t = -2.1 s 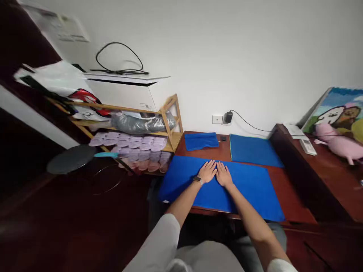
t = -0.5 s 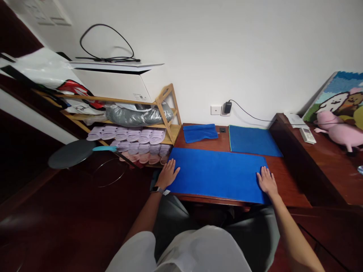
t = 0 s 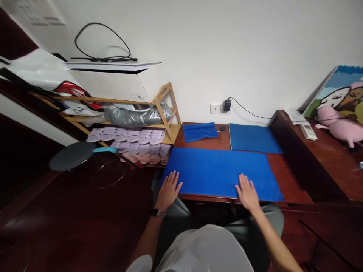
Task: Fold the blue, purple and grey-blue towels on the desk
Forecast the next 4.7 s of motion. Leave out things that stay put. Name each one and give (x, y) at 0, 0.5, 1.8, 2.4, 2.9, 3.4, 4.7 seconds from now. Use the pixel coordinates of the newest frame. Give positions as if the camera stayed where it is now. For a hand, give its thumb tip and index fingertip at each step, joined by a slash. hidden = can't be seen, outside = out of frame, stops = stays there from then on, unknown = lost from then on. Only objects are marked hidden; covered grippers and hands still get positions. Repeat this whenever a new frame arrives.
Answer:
left hand: (182, 183)/(180, 171) (174, 185)/(171, 173) (183, 153)/(182, 145) (187, 153)/(185, 147) (197, 154)/(196, 148) (184, 155)/(183, 149) (199, 178)/(199, 167)
right hand: (236, 186)/(239, 176) (269, 194)/(274, 184) (255, 159)/(261, 155) (246, 158)/(250, 153) (240, 156)/(243, 150) (252, 160)/(256, 155) (220, 180)/(222, 169)

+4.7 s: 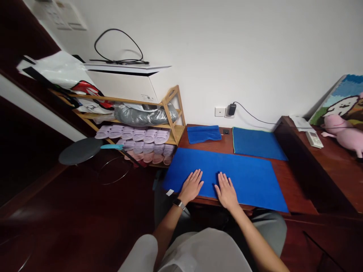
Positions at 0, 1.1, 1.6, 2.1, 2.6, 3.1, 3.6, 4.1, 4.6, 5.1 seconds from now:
left hand: (201, 180)/(202, 169) (206, 159)/(205, 152) (189, 155)/(186, 149) (198, 158)/(198, 151) (187, 155)/(186, 149) (193, 160)/(192, 152) (197, 156)/(197, 150) (186, 156)/(184, 149) (215, 172)/(216, 163) (185, 169)/(183, 161)
right hand: (222, 183)/(224, 172) (232, 162)/(236, 156) (258, 165)/(263, 162) (233, 161)/(236, 155) (258, 163)/(265, 159) (246, 164)/(250, 159) (246, 162)/(250, 157) (259, 166)/(264, 162) (218, 172)/(220, 163) (260, 179)/(266, 175)

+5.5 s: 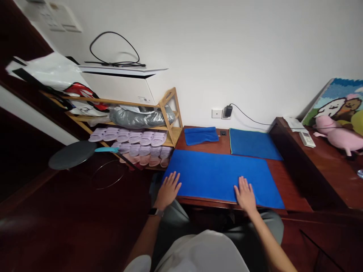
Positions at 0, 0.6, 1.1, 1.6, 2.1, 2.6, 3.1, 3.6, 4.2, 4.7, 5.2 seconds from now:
large blue towel with white tag: (220, 175) (220, 175) (220, 175) (220, 175) (220, 175) (220, 175) (223, 175) (216, 174) (192, 179) stops
left hand: (181, 183)/(181, 173) (192, 177)/(192, 168) (173, 181)/(171, 172) (202, 158)/(202, 152) (186, 153)/(184, 149) (258, 197)/(254, 191) (281, 207)/(281, 210) (251, 192)/(251, 188) (163, 192)/(164, 193) (161, 195)/(163, 194) (158, 196)/(161, 194)
right hand: (235, 186)/(240, 178) (238, 181)/(242, 172) (257, 187)/(263, 181) (227, 161)/(230, 155) (263, 165)/(265, 162) (267, 160)/(268, 161) (266, 159)/(267, 161) (255, 148)/(254, 149) (180, 147)/(178, 149) (177, 154)/(174, 154) (174, 152)/(173, 153)

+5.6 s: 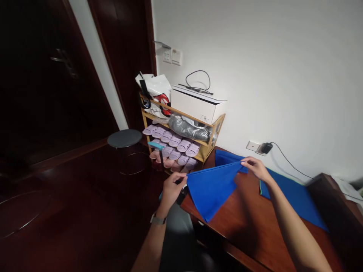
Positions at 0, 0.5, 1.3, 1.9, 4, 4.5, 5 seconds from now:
large blue towel with white tag: (212, 187) (286, 201) (242, 206) stops
left hand: (187, 178)/(186, 178) (228, 159)/(223, 156) (231, 192)/(233, 187) (235, 206)/(236, 196) unknown
right hand: (241, 163)/(241, 163) (332, 199)/(328, 197) (249, 202)/(250, 196) (243, 211)/(248, 203) (274, 232)/(267, 228) (273, 231)/(266, 228) (271, 230)/(265, 227)

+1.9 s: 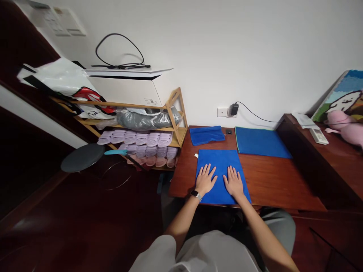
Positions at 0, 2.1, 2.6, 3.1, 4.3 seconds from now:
right hand: (224, 176)/(228, 167) (250, 181)/(246, 180) (249, 181)/(245, 181) (248, 181)/(244, 180) (222, 172)/(226, 164)

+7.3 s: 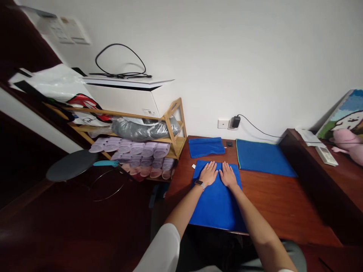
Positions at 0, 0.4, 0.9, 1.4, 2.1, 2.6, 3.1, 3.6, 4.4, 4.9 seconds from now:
left hand: (216, 170)/(216, 163) (203, 165)/(202, 158) (193, 177)/(190, 170) (188, 197)/(181, 196) (202, 193)/(197, 181) (218, 178)/(216, 168) (216, 176)/(216, 168) (200, 171)/(197, 162) (201, 175)/(199, 166) (208, 184)/(207, 174)
right hand: (221, 170)/(224, 163) (226, 168)/(231, 162) (224, 195)/(230, 185) (233, 187)/(240, 179) (232, 183)/(238, 176) (228, 179)/(234, 172) (227, 176)/(231, 169) (234, 178)/(239, 171) (232, 178)/(236, 171) (231, 182)/(233, 174)

